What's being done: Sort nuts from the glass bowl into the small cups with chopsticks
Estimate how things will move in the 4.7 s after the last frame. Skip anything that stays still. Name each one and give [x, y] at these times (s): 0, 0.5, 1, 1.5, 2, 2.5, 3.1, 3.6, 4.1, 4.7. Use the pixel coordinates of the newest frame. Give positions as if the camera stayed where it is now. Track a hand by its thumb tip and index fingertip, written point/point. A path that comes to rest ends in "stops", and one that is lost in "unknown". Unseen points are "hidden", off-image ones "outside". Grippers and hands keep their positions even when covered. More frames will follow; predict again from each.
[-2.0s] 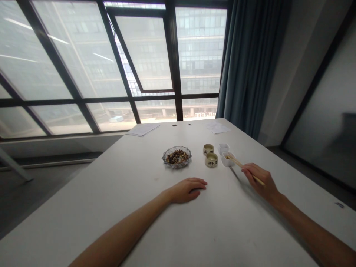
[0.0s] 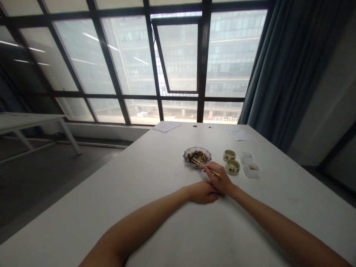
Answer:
pair of wooden chopsticks: [206, 168] [204, 165] [205, 168] [241, 150] [261, 149] [229, 154] [214, 163] [212, 164] [214, 164] [226, 162]
right hand: [205, 168]/[203, 172] [204, 163]/[204, 170] [205, 168]/[207, 176] [242, 145]/[237, 150] [262, 141]/[257, 147] [229, 146]/[225, 152] [213, 158]/[210, 162] [214, 158]/[209, 162] [216, 159]/[212, 163] [228, 155]/[222, 159]

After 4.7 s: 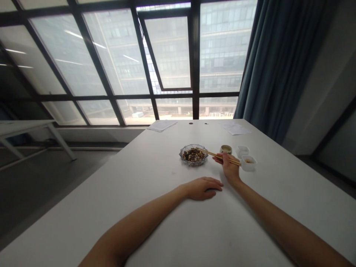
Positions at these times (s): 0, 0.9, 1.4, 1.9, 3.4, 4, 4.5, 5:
pair of wooden chopsticks: [222, 158] [222, 158] [215, 156] [210, 156] [256, 166] [256, 168] [217, 156] [203, 157]
right hand: [224, 151]/[218, 155] [222, 151]/[217, 155] [214, 148]/[211, 155] [209, 150]/[210, 160] [260, 159]/[253, 166] [261, 161]/[253, 166] [218, 150]/[214, 155] [202, 150]/[200, 155]

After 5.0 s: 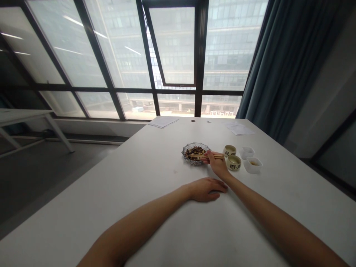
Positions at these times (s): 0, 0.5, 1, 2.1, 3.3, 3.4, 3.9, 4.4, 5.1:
pair of wooden chopsticks: [207, 156] [211, 156] [227, 153] [268, 172] [211, 157] [210, 156] [210, 157] [214, 156] [266, 164]
left hand: [219, 197]/[230, 195] [216, 199]/[225, 198] [214, 197]/[223, 185] unknown
right hand: [207, 150]/[204, 154] [214, 148]/[209, 155] [234, 145]/[228, 151] [277, 164]/[269, 169] [212, 150]/[208, 155] [212, 150]/[208, 156] [209, 150]/[206, 157] [220, 147]/[214, 154] [275, 155]/[264, 161]

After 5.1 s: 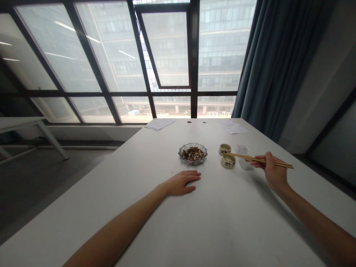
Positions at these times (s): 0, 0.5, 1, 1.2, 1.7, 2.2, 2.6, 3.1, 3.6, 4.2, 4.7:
pair of wooden chopsticks: [259, 160] [258, 164] [257, 165] [257, 165] [257, 165] [229, 156] [214, 154] [210, 155] [211, 154] [268, 158] [287, 169]
right hand: [266, 150]/[257, 157] [263, 155]/[256, 162] [259, 159]/[256, 163] [260, 158]/[256, 163] [262, 158]/[256, 162] [232, 151]/[227, 155] [215, 148]/[212, 153] [209, 148]/[207, 154] [211, 147]/[209, 154] [273, 151]/[264, 155] [297, 160]/[287, 166]

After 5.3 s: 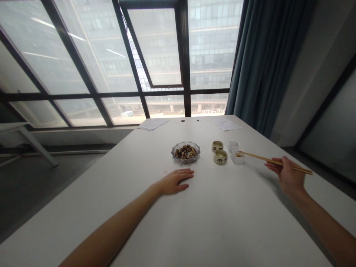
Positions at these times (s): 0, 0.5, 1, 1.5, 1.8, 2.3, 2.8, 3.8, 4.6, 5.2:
pair of wooden chopsticks: [274, 162] [263, 157] [214, 146] [204, 152] [201, 154] [207, 151] [202, 154] [260, 141] [262, 147] [238, 142]
right hand: [280, 156]/[274, 160] [269, 149]/[261, 154] [217, 139]/[213, 145] [204, 144]/[202, 151] [204, 146]/[201, 152] [210, 143]/[206, 150] [205, 146]/[201, 153] [273, 135]/[259, 139] [271, 141]/[262, 146] [244, 134]/[238, 140]

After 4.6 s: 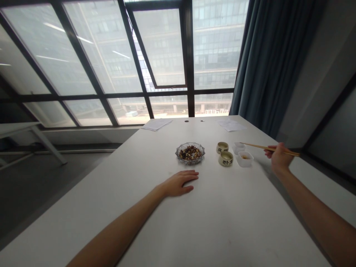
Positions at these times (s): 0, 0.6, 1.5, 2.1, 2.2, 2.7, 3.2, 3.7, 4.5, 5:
pair of wooden chopsticks: [270, 149] [245, 143] [196, 137] [200, 140] [202, 139] [205, 139] [193, 167] [195, 168] [206, 160] [204, 160]
left hand: [192, 189]/[200, 178] [192, 189]/[200, 178] [193, 191]/[200, 179] [192, 190]/[200, 179] [192, 190]/[200, 179] [193, 188]/[199, 180] [184, 162]/[187, 163] [187, 164]/[188, 168] [201, 182]/[203, 184] [200, 182]/[203, 183]
right hand: [279, 142]/[269, 147] [251, 135]/[245, 141] [190, 134]/[194, 137] [194, 135]/[198, 141] [197, 132]/[199, 141] [200, 132]/[205, 140] [192, 165]/[195, 171] [205, 159]/[202, 168] [210, 154]/[206, 158] [208, 154]/[203, 158]

